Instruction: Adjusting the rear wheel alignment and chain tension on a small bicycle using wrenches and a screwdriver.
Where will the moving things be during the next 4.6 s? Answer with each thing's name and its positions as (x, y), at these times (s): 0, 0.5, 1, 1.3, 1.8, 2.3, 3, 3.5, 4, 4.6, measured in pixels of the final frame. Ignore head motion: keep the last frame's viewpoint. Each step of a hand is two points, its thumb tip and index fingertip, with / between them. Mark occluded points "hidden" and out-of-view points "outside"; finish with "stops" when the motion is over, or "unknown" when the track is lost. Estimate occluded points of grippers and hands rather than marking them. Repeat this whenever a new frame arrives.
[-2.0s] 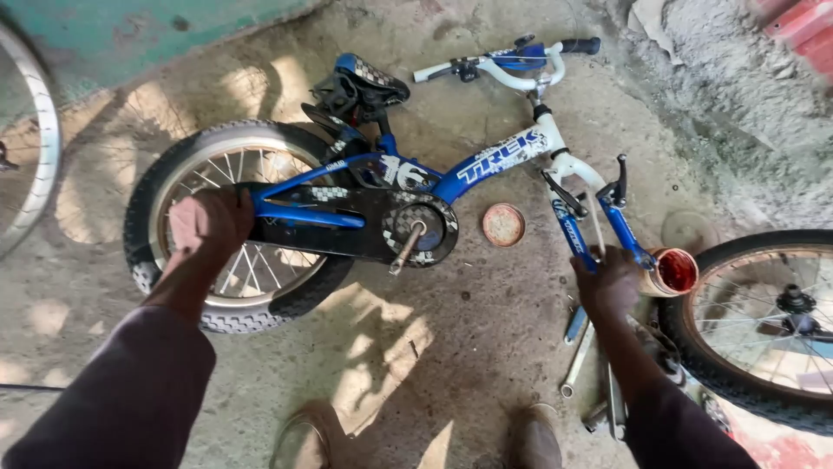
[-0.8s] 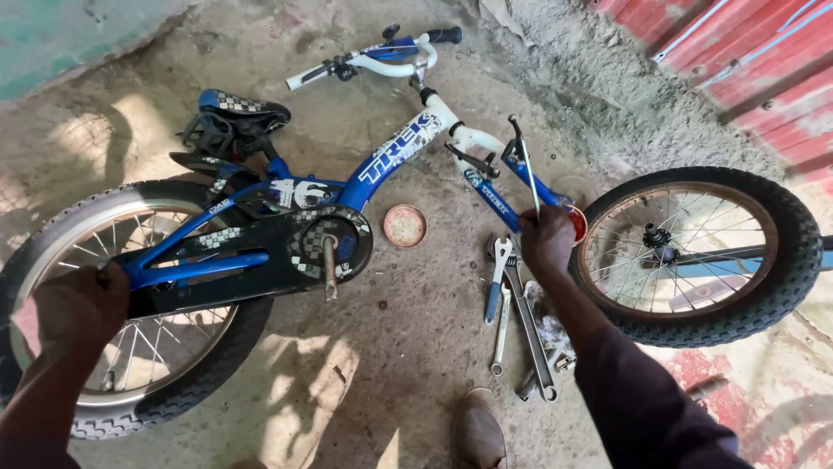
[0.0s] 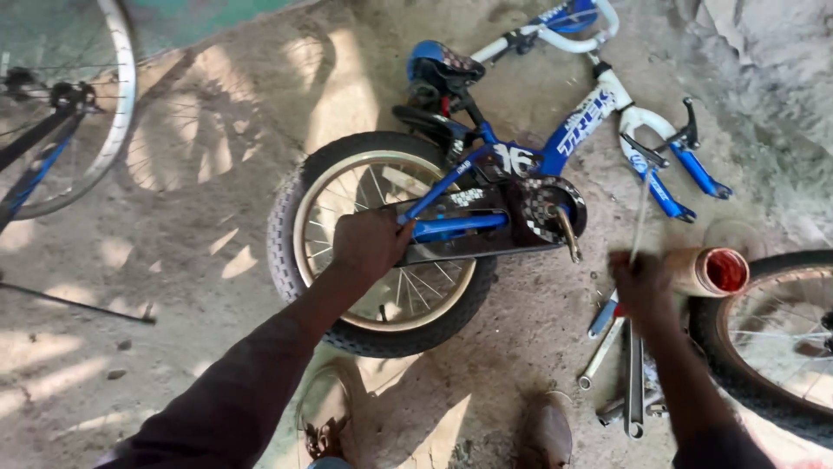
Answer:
small blue and white Trek bicycle: (501, 182) (498, 177) (521, 244) (525, 274) (533, 249) stops
long red-handled screwdriver: (636, 241) (523, 244) (656, 356) outside (552, 404) outside outside outside (600, 456) outside
left hand: (410, 223)/(384, 228) (436, 264)/(411, 265) (482, 235)/(467, 257) (445, 320)/(460, 325) (415, 337)/(434, 336) (438, 381)/(468, 366) outside outside outside outside/(601, 458)
right hand: (618, 267)/(615, 263) (523, 270)/(517, 258) (682, 411)/(659, 363) outside (571, 453)/(562, 419) outside outside outside outside outside

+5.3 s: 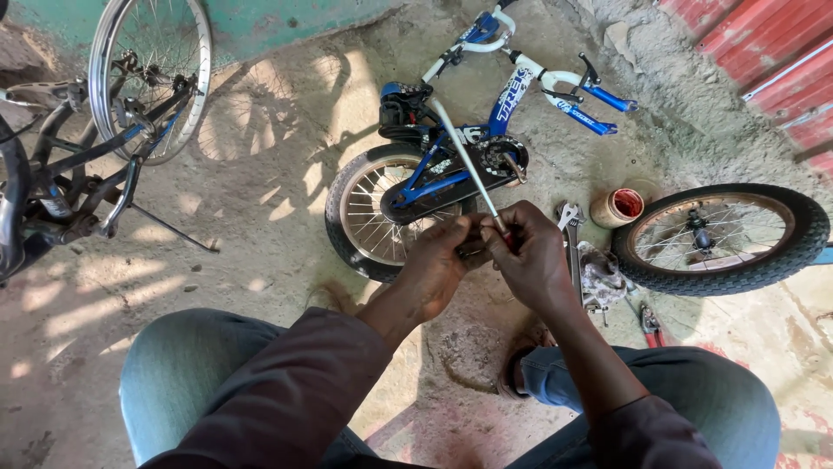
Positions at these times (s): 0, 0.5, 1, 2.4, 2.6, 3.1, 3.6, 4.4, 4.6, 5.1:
long red-handled screwdriver: (479, 186) (468, 190) (456, 236) (438, 247) (433, 251) (427, 276) (430, 271) stops
left hand: (461, 217)/(485, 217) (474, 232)/(472, 236) (390, 179)/(389, 182) (383, 171)/(396, 172) (381, 172)/(384, 185) (393, 232)/(400, 236) (405, 231)/(413, 231) stops
right hand: (492, 232)/(494, 229) (481, 243)/(481, 228) (475, 270)/(469, 267) (451, 280)/(446, 289) (449, 293)/(445, 285) (436, 304)/(434, 299) (436, 293)/(437, 299) (436, 294)/(436, 289) stops

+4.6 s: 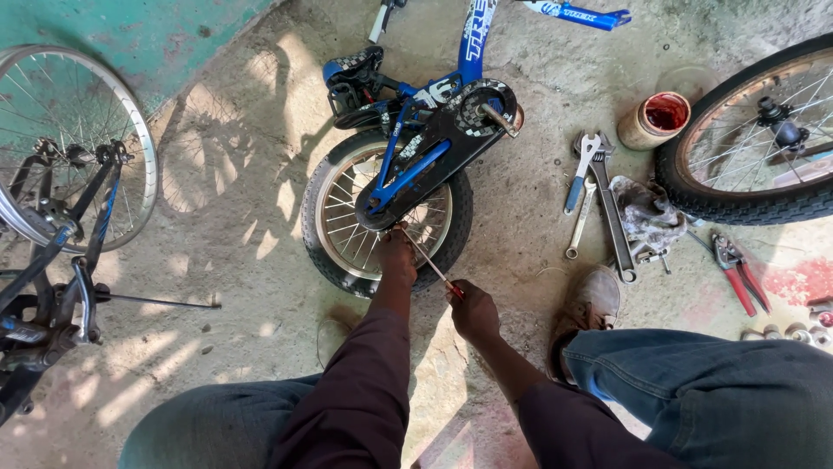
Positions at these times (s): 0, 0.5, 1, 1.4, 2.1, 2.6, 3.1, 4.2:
left hand: (394, 228)/(405, 223) (398, 229)/(407, 224) (385, 227)/(399, 226) (383, 221)/(395, 240) (384, 221)/(393, 239) (394, 225)/(397, 242) stops
right hand: (450, 295)/(449, 289) (449, 298)/(448, 290) (448, 295)/(447, 288) (453, 296)/(452, 289) (452, 296)/(453, 295) (443, 298)/(447, 297) (449, 294)/(441, 306) (448, 298)/(458, 300)

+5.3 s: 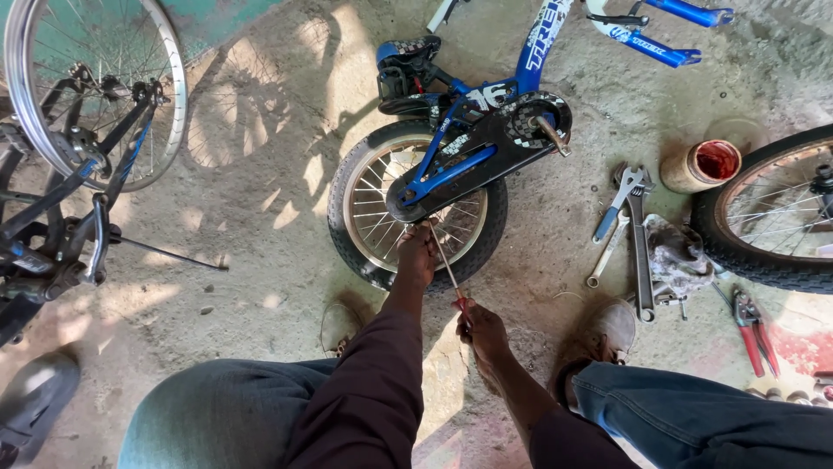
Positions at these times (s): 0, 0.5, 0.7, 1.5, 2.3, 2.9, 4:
left hand: (424, 220)/(422, 236) (424, 221)/(427, 235) (426, 221)/(425, 233) (427, 219)/(425, 227) (412, 214)/(416, 228) (407, 210)/(411, 227) (403, 213)/(414, 224)
right hand: (470, 300)/(458, 309) (473, 297)/(457, 309) (468, 299)/(465, 307) (457, 301)/(458, 301) (463, 293)/(460, 291) (466, 294)/(460, 304) (462, 294)/(451, 306)

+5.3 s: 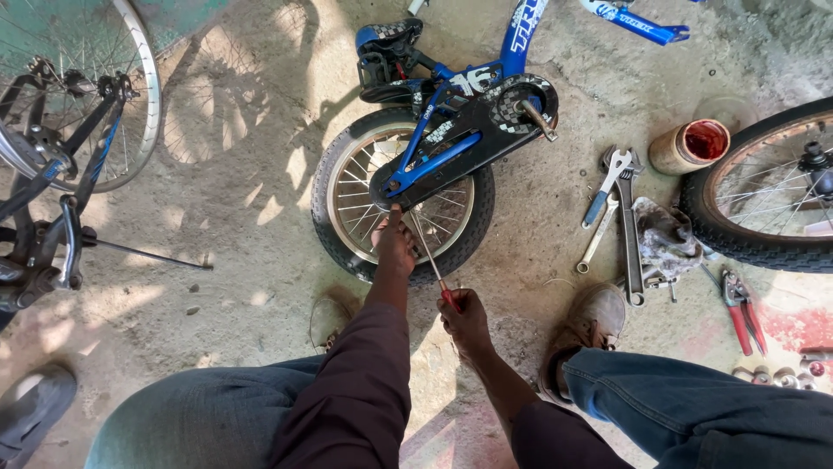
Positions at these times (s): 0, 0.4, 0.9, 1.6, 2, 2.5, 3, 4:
right hand: (438, 301)/(446, 299) (446, 295)/(447, 297) (441, 300)/(448, 300) (461, 292)/(451, 298) (459, 292)/(454, 296) (448, 297)/(458, 297) (450, 298)/(458, 299) (468, 289)/(465, 301)

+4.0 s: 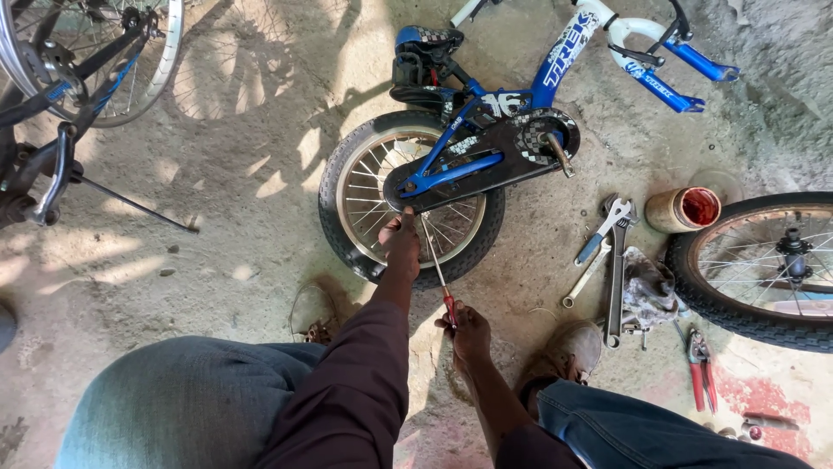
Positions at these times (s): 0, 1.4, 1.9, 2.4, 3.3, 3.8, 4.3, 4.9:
long red-handled screwdriver: (439, 271) (440, 267) (441, 266) (437, 265) (458, 274) (486, 239) (491, 230) (496, 225)
left hand: (407, 209)/(408, 226) (407, 210)/(417, 215) (408, 207)/(411, 225) (409, 206)/(414, 220) (363, 216)/(374, 233) (415, 168)/(405, 169) (409, 169)/(400, 176) (398, 171)/(395, 174)
right hand: (462, 302)/(456, 313) (456, 301)/(449, 307) (448, 296)/(451, 299) (440, 292)/(436, 292) (469, 297)/(451, 310) (486, 268)/(468, 271) (489, 261)/(470, 264) (482, 253)/(470, 260)

